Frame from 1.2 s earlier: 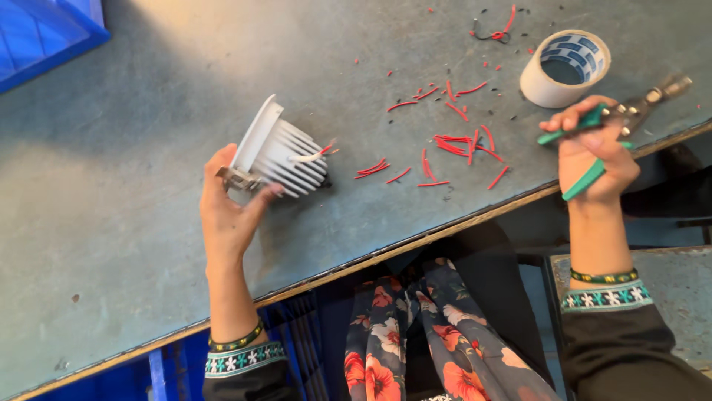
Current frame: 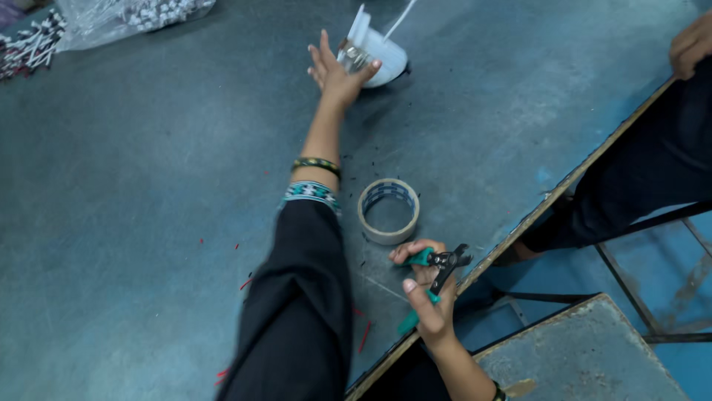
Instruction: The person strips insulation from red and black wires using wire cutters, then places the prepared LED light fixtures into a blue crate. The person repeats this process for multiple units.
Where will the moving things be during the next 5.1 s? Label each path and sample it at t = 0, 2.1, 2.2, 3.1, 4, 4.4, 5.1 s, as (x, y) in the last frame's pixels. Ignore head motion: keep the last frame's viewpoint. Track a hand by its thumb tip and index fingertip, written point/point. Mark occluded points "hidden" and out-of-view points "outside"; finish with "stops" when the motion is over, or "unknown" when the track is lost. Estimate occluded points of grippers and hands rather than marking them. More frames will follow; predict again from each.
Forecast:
green-handled wire cutters: (439, 271) hidden hidden outside outside outside (337, 383)
white finned LED light fixture: hidden outside outside outside outside outside (65, 362)
left hand: (377, 69)/(323, 35) outside outside outside outside outside outside

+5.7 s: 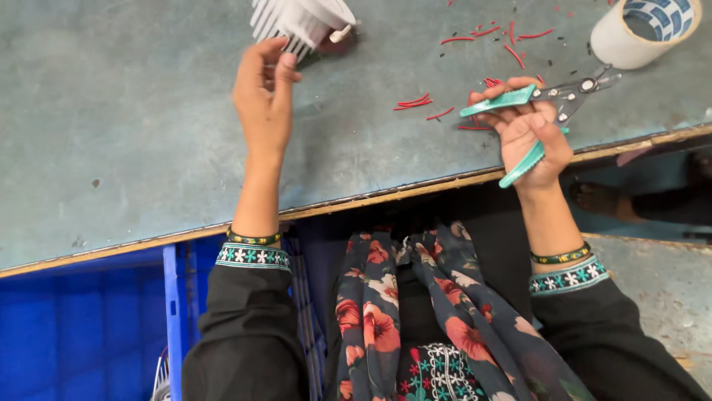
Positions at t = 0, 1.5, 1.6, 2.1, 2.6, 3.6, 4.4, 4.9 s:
green-handled wire cutters: (547, 106) (542, 120) (540, 119) (524, 133) (526, 136) (506, 113) (513, 113) (480, 118)
white finned LED light fixture: (300, 19) (307, 27) (311, 27) (337, 63) stops
left hand: (288, 57)/(284, 41) (386, 65)/(376, 56) (397, 68)/(388, 60) (449, 95)/(447, 75) (439, 100)/(438, 85) (445, 104)/(439, 88) (444, 108)/(441, 89) (445, 101)/(440, 86)
right hand: (540, 122)/(515, 84) (528, 141)/(502, 100) (527, 145)/(499, 102) (496, 160)/(483, 117) (495, 159)/(496, 122) (459, 110)/(484, 93) (469, 118)/(492, 93) (459, 135)/(474, 89)

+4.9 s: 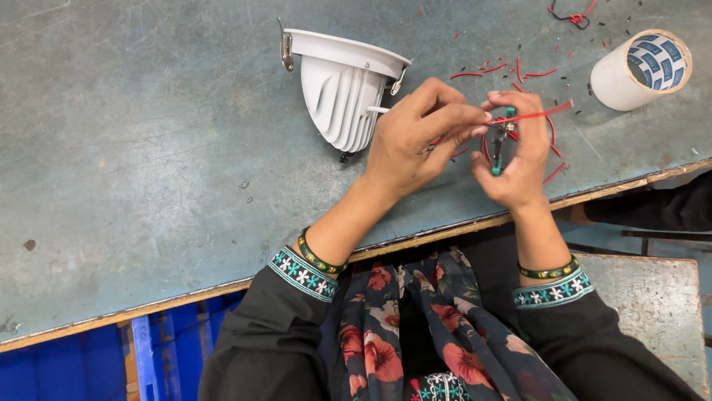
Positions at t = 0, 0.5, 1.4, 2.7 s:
green-handled wire cutters: (502, 136) (506, 137) (504, 143) (500, 154)
left hand: (481, 130)/(479, 115) (487, 141)/(490, 124) (483, 146)/(488, 127) (478, 159)/(483, 144)
right hand: (475, 152)/(497, 103) (476, 133)/(496, 95) (482, 140)/(499, 120) (475, 160)/(491, 130)

